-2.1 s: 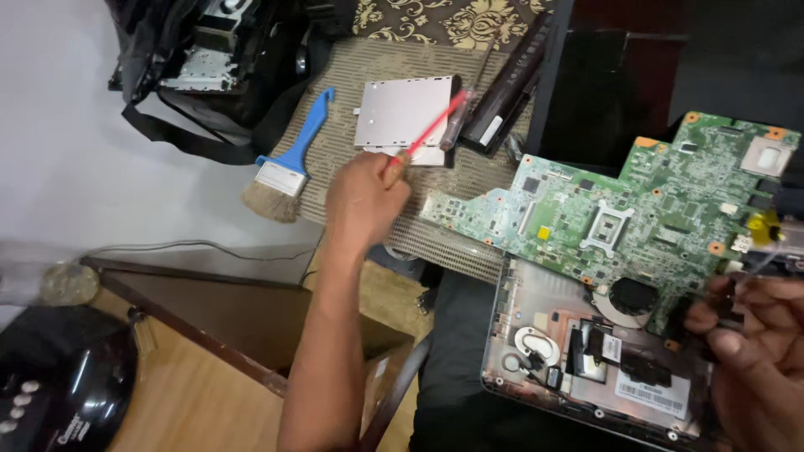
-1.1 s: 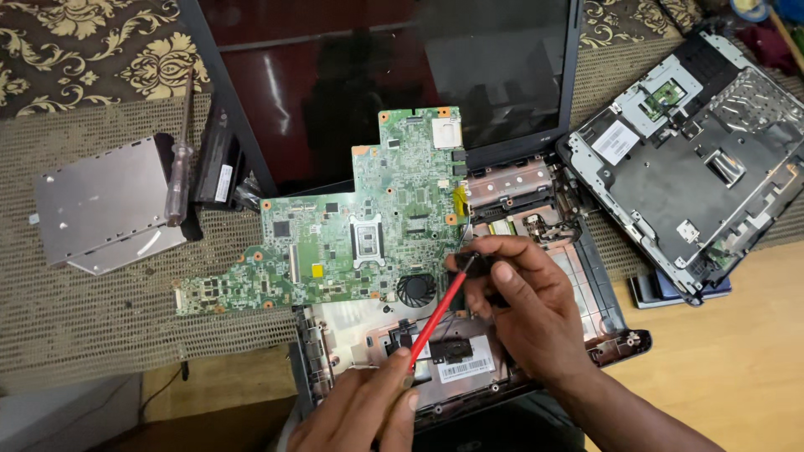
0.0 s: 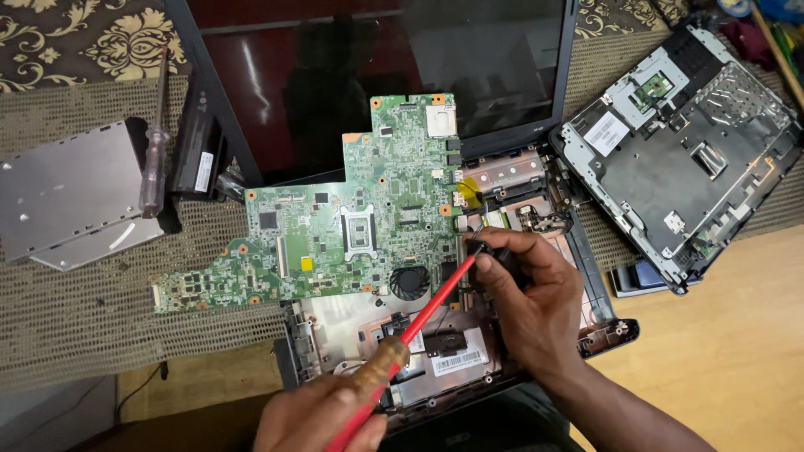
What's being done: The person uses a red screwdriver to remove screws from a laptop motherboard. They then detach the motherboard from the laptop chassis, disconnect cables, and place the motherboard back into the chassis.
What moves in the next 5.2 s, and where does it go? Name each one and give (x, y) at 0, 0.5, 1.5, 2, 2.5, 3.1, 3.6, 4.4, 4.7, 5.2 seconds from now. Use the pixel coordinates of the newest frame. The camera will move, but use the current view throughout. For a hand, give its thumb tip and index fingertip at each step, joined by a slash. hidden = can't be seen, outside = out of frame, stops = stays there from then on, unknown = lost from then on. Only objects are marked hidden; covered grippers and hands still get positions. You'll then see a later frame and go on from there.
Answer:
red screwdriver: (400, 345) (391, 347) (393, 365) (427, 284) (432, 267) (385, 270) (352, 268) (374, 264) (366, 252) (438, 347)
black wired laptop speaker: (500, 260) (499, 260) (486, 272) (480, 275) (479, 292) (465, 296) (445, 292) (454, 295) (452, 293) hidden
left hand: (379, 430)/(366, 414) (361, 407)/(348, 387) (393, 394)/(374, 365) (439, 304)/(425, 309) (452, 296)/(438, 315) (435, 296)/(432, 310) (420, 287)/(416, 296) (428, 294)/(425, 284) (419, 285)/(420, 288) (437, 285)/(423, 304)
right hand: (480, 264)/(481, 249) (479, 265)/(479, 250) (472, 279)/(475, 261) (465, 287)/(472, 266) (464, 293)/(465, 282) (452, 294)/(461, 273) (452, 301)/(455, 264) (459, 304)/(463, 271) (458, 306)/(456, 270) (458, 309)/(452, 270)

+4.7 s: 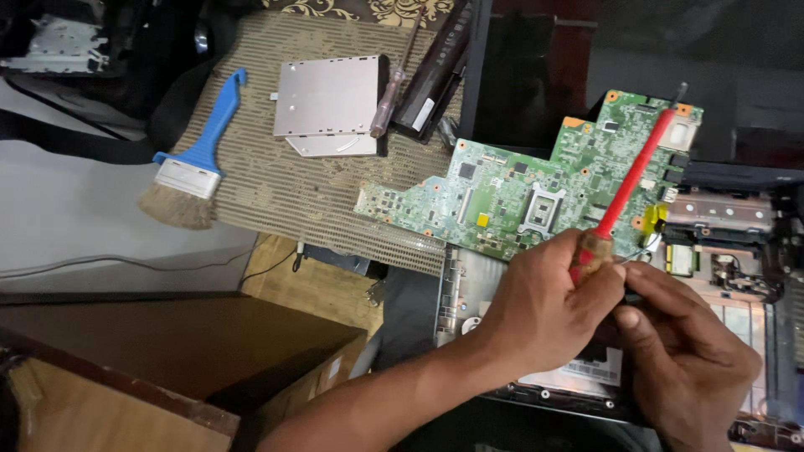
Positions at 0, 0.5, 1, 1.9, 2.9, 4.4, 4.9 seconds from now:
red screwdriver: (611, 216) (683, 320) (690, 290) (615, 242) (345, 154) (316, 150) (316, 150)
black wired laptop speaker: (632, 299) hidden hidden (631, 282) (699, 280) (606, 277) (584, 267)
left hand: (614, 274)/(602, 280) (643, 279)/(614, 292) (640, 281)/(637, 282) (589, 287)/(586, 288) (332, 199)/(316, 215) (579, 310)/(584, 279) (561, 295)/(563, 267)
right hand: (625, 316)/(637, 281) (623, 319)/(631, 280) (638, 318)/(652, 284) (646, 319)/(657, 281) (735, 290)/(728, 258) (656, 296)/(655, 286) (632, 294)/(700, 227)

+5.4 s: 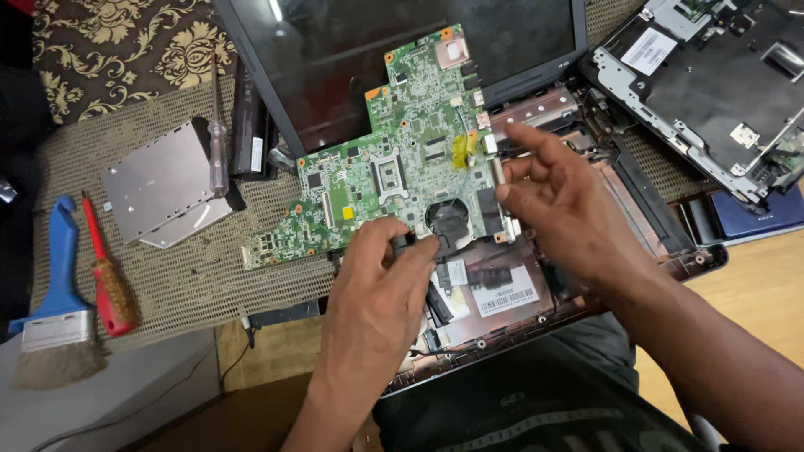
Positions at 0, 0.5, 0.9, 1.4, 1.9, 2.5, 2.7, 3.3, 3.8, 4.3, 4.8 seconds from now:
green laptop motherboard: (397, 167) (396, 172) (397, 174) (398, 177) (397, 195) stops
black wired laptop speaker: (440, 234) (451, 240) (442, 247) (455, 247) (459, 260) (472, 253) (486, 252) (495, 240) (488, 242) (490, 247) (490, 252)
left hand: (432, 272)/(430, 247) (446, 284)/(442, 261) (434, 296)/(441, 271) (446, 286)/(445, 271) (450, 296)/(446, 283) (466, 285)/(461, 271) (482, 292)/(478, 272) (486, 286)/(479, 255) (468, 282)/(473, 272) (464, 289)/(469, 275) (469, 291)/(455, 252)
right hand: (504, 205)/(504, 134) (498, 194)/(478, 171) (502, 195)/(483, 173) (503, 195)/(484, 174) (508, 200)/(493, 176) (509, 196)/(491, 174) (508, 195)/(489, 174) (518, 196)/(482, 214) (543, 240)/(482, 201) (531, 242)/(486, 201) (510, 238)/(486, 205)

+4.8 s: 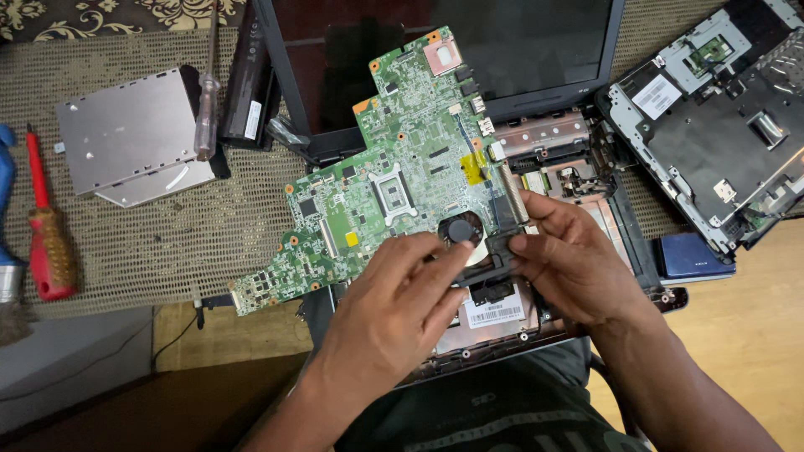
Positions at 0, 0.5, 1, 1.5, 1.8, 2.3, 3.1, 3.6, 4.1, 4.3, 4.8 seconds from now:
green laptop motherboard: (401, 185) (399, 186) (400, 186) (394, 181) (397, 182) (399, 184) (399, 174) (385, 198) (403, 174) (402, 166) (400, 167)
black wired laptop speaker: (492, 261) (483, 237) (458, 225) (438, 207) (444, 214) (493, 250) (481, 245) (474, 258) (483, 246) (487, 243) (475, 251)
left hand: (467, 298)/(464, 257) (469, 289)/(455, 264) (432, 261)/(435, 227) (403, 241)/(410, 199) (411, 247)/(415, 203) (465, 285)/(467, 267) (455, 273)/(481, 262) (445, 285)/(471, 279) (468, 282)/(468, 255) (472, 278)/(464, 259) (459, 290)/(439, 263)
right hand: (511, 250)/(490, 213) (523, 239)/(488, 209) (523, 243)/(490, 205) (521, 239)/(493, 204) (521, 235)/(495, 204) (522, 231)/(493, 210) (504, 245)/(505, 189) (498, 255)/(494, 197) (504, 251)/(514, 183) (511, 242)/(515, 177) (515, 249)/(518, 181)

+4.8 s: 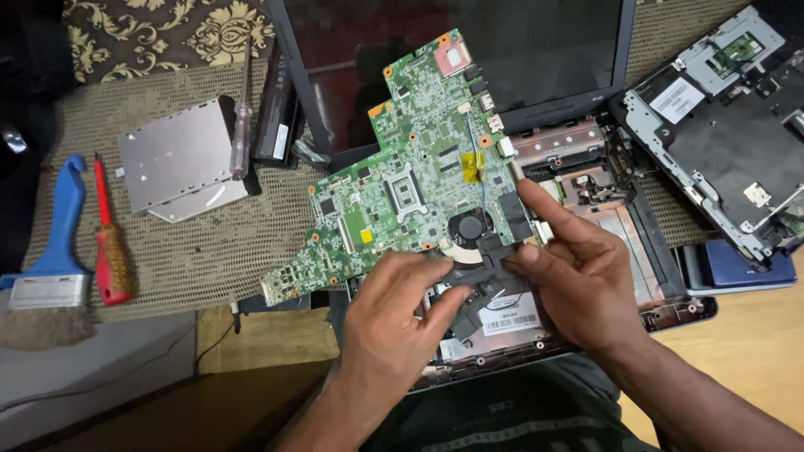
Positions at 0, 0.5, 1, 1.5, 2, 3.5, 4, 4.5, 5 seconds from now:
green laptop motherboard: (412, 185) (413, 184) (415, 182) (413, 180) (411, 176) (512, 167) (525, 263) (515, 223) (521, 228)
black wired laptop speaker: (485, 262) (483, 263) (481, 262) (480, 257) (482, 256) (489, 271) (404, 254) (390, 212) (411, 237)
left hand: (470, 301)/(449, 275) (471, 292)/(447, 266) (463, 294)/(442, 264) (468, 287)/(446, 260) (471, 285)/(444, 267) (409, 257)/(455, 242) (545, 400)/(607, 351) unknown
right hand: (524, 261)/(527, 194) (515, 266)/(528, 195) (520, 265)/(535, 195) (516, 254)/(531, 190) (512, 265)/(530, 184) (607, 233)/(625, 167) (647, 268)/(611, 230) (565, 260)/(543, 178) (590, 252)/(580, 224)

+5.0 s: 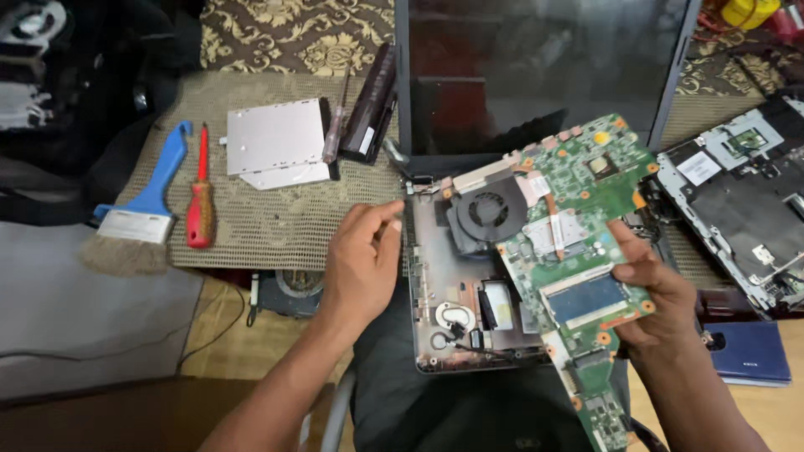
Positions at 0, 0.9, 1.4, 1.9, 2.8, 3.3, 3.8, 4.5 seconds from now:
green laptop motherboard: (565, 249) (780, 288) (753, 312) (638, 216) (620, 184) (641, 172) (629, 178) (572, 227)
black wired laptop speaker: (462, 244) hidden hidden hidden (494, 190) (527, 156) (517, 165) (481, 253)
black wired laptop speaker: (538, 268) (538, 268) (538, 268) (538, 268) (538, 268) (538, 268) (478, 236) (412, 310)
left hand: (398, 233)/(401, 209) (425, 227)/(436, 216) (407, 216)/(412, 197) (410, 222)/(415, 208) (415, 228)/(415, 220) (537, 307)/(522, 268) (449, 261)/(461, 253) (415, 271)/(422, 249)
right hand: (626, 276)/(620, 250) (725, 233)/(715, 206) (754, 240)/(754, 217) (736, 208)/(725, 189) (692, 190)/(686, 175) (698, 197)/(677, 152) (690, 199)/(666, 150) (630, 231)/(581, 206)

